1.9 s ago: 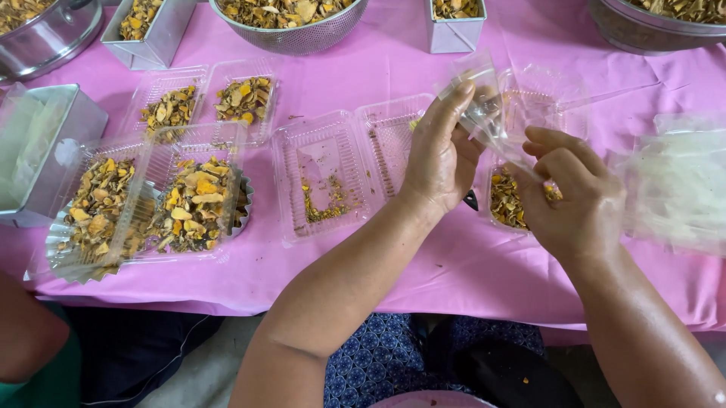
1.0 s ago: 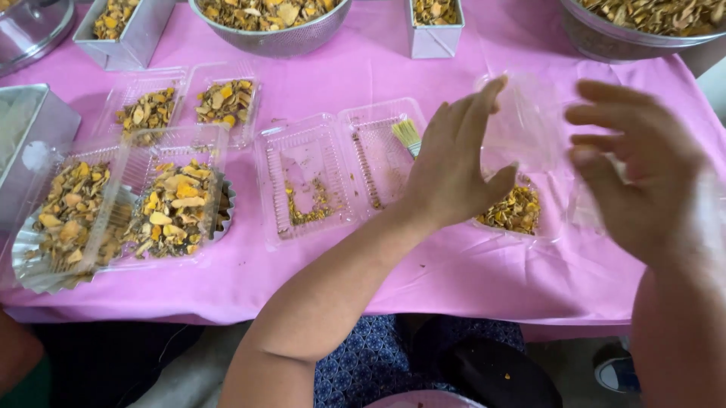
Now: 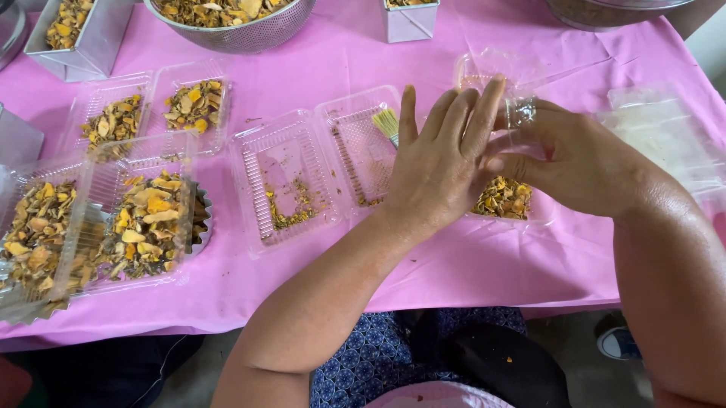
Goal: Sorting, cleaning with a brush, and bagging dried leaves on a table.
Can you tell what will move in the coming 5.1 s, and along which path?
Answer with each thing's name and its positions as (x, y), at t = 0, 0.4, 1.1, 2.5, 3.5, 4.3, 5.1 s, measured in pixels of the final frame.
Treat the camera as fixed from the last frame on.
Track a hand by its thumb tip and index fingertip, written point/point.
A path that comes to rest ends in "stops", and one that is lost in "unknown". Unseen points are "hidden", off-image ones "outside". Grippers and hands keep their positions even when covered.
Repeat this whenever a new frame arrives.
small clear zip bag: (510, 127) (505, 134) (501, 132) (494, 144) (539, 136) (538, 115) (529, 103)
pinch of dried yellow slices: hidden hidden hidden (525, 146) (554, 136) hidden hidden
left hand: (495, 163)/(496, 85) (489, 174)/(493, 104) (486, 169)/(491, 96) (455, 164)/(479, 111) (502, 142)/(523, 105) (562, 140)/(525, 75) (570, 120)/(512, 59)
right hand: (495, 162)/(485, 146) (523, 127)/(477, 126) (510, 150)/(466, 134) (521, 159)/(515, 136) (560, 134)/(560, 117) (584, 75)/(564, 66) (594, 28)/(583, 22)

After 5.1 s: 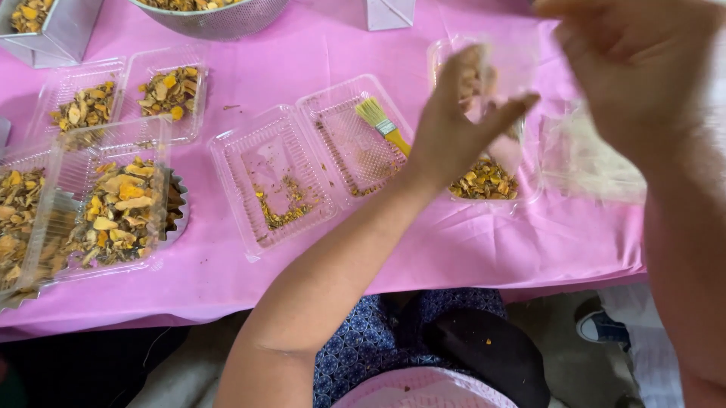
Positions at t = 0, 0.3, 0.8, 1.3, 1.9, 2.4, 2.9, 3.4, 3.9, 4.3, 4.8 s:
small clear zip bag: (495, 88) (464, 57) (458, 53) (462, 65) (486, 67) (515, 82) (497, 85) (455, 94) (457, 87) (452, 88) (450, 95)
left hand: (530, 103)/(481, 46) (461, 53)/(454, 46) (466, 38)/(447, 41) (478, 52)/(431, 39) (516, 86)/(458, 29) (451, 122)/(467, 86) (444, 120)/(465, 84) (489, 157)/(410, 48) (463, 128)/(417, 47) (449, 129)/(420, 59) (441, 133)/(429, 62)
right hand: (553, 15)/(542, 8) (483, 145)/(513, 41) (499, 130)/(494, 168) (487, 128)/(475, 104) (482, 153)/(472, 118) (545, 101)/(520, 90) (518, 106)/(496, 93) (477, 145)/(453, 116) (476, 196)/(455, 148) (482, 194)/(448, 160) (480, 162)/(466, 144)

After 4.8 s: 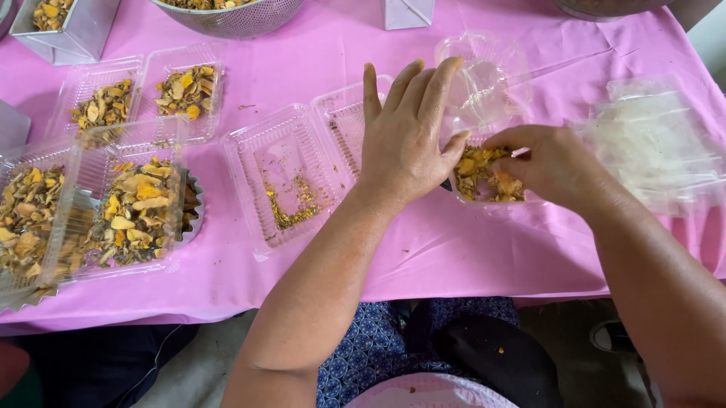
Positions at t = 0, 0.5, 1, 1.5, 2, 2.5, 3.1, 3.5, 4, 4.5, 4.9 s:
small clear zip bag: (474, 96) (477, 106) (487, 117) (478, 113) (473, 106) (421, 75) (324, 40) (344, 47) (336, 43) (383, 57) (430, 67)
yellow-handled brush: (446, 184) (446, 184) (446, 184) (446, 184) (446, 184) (446, 184) (405, 132) (500, 82) (486, 98) stops
large clear clamshell tray with crumbs: (314, 162) (314, 162) (314, 162) (314, 162) (314, 162) (314, 162) (314, 162) (314, 162) (319, 148) (315, 154) (315, 154)
small clear clamshell tray of dried slices: (488, 127) (488, 127) (488, 127) (488, 127) (488, 127) (488, 127) (488, 127) (488, 127) (488, 127) (488, 127) (474, 134)
pinch of dried yellow slices: hidden (530, 120) (514, 109) hidden hidden hidden hidden hidden hidden hidden hidden
left hand: (462, 135)/(454, 62) (454, 146)/(464, 73) (459, 156)/(475, 91) (465, 142)/(465, 82) (472, 135)/(455, 78) (449, 95)/(388, 44) (367, 53)/(265, 22) (388, 55)/(281, 18) (379, 51)/(269, 7) (417, 69)/(337, 9) (448, 92)/(392, 26)
right hand: (501, 166)/(486, 146) (530, 134)/(527, 109) (505, 124)/(504, 101) (499, 106)/(499, 88) (498, 88)/(493, 64) (524, 50)/(512, 27) (442, 146)/(416, 136) (533, 101)/(515, 87) (372, 193)/(372, 200) (467, 210)/(465, 205) (471, 204)/(458, 162)

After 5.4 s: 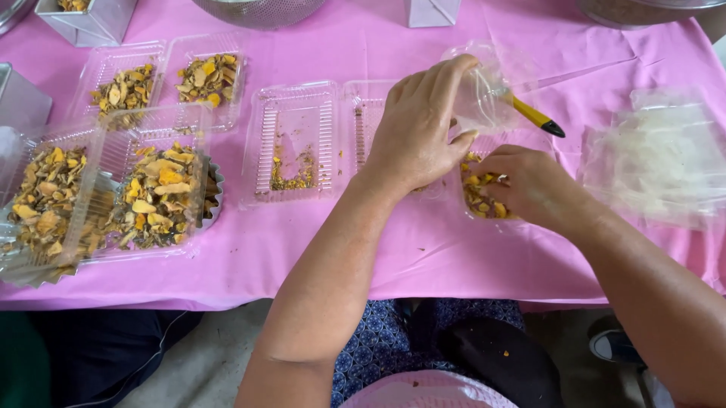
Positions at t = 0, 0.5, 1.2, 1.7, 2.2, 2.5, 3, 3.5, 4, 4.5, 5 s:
small clear zip bag: (479, 96) (486, 111) (490, 113) (467, 96) (476, 90) (482, 102) (493, 123) (503, 131) (501, 119) (498, 116) (490, 117)
pinch of dried yellow slices: hidden (542, 132) (489, 134) hidden hidden hidden hidden hidden hidden hidden hidden
pinch of dried yellow slices: hidden hidden hidden hidden hidden (502, 175) (544, 112) (516, 123) (520, 106) hidden hidden
left hand: (472, 140)/(474, 68) (461, 156)/(481, 89) (485, 148)/(485, 90) (477, 96)/(447, 40) (492, 121)/(456, 37) (467, 144)/(478, 69) (456, 150)/(491, 92) (474, 148)/(503, 96) (498, 155)/(496, 92) (526, 147)/(489, 69) (520, 142)/(483, 68)
right hand: (487, 187)/(471, 177) (551, 125)/(558, 105) (520, 123)/(518, 98) (520, 205)/(510, 165) (496, 205)/(471, 186) (504, 176)/(491, 166) (546, 98)/(557, 92) (528, 121)/(527, 108) (522, 119)/(534, 101) (533, 105)/(521, 94) (520, 140)/(509, 102)

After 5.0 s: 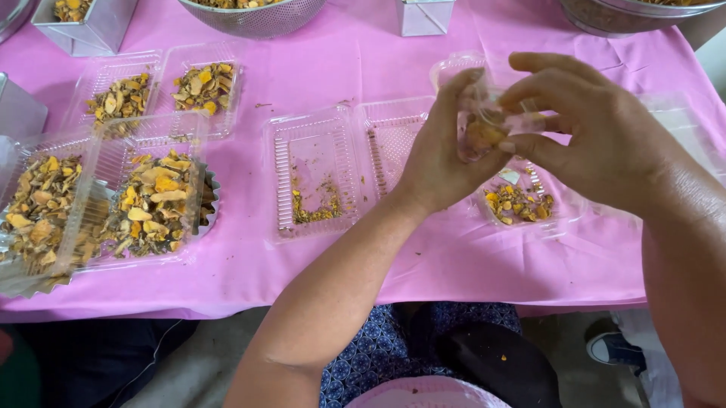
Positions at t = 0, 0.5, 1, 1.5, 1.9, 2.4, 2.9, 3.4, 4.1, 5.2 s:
small clear zip bag: (485, 122) (481, 124) (479, 119) (480, 112) (475, 98) (469, 90) (470, 93) (475, 104) (488, 118) (473, 105)
pinch of dried yellow slices: hidden hidden hidden hidden hidden hidden hidden (494, 175) (521, 113) hidden
left hand: (514, 146)/(478, 75) (514, 149)/(486, 77) (508, 139)/(468, 62) (526, 159)/(462, 58) (468, 130)/(452, 60) (459, 126)/(442, 52) (461, 128)/(445, 55) (469, 141)/(461, 75) (465, 149)/(478, 94) (484, 134)/(451, 65)
right hand: (515, 145)/(504, 108) (489, 142)/(475, 159) (488, 124)/(479, 147) (503, 113)/(497, 121) (534, 190)/(526, 174) (478, 213)/(453, 181) (467, 197)/(447, 170) (480, 181)/(468, 175) (516, 116)/(517, 100) (518, 62)/(513, 61)

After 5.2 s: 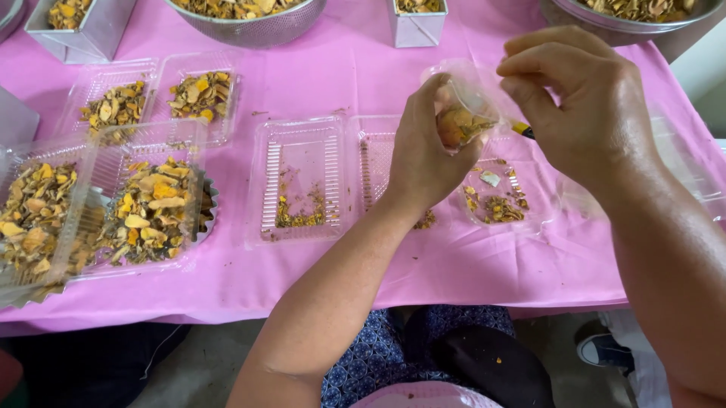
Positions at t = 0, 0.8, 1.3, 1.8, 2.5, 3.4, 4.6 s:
small clear zip bag: (465, 113) (466, 128) (464, 123) (469, 123) (462, 113) (456, 101) (461, 106)
left hand: (476, 141)/(443, 75) (494, 147)/(471, 92) (492, 153)/(446, 69) (492, 151)/(464, 73) (509, 157)/(446, 66) (469, 129)/(433, 67) (473, 135)/(439, 68)
right hand: (508, 74)/(503, 73) (482, 133)/(466, 133) (480, 112)/(481, 143) (482, 139)/(477, 157) (473, 105)/(483, 134) (516, 175)/(510, 171) (465, 204)/(443, 178)

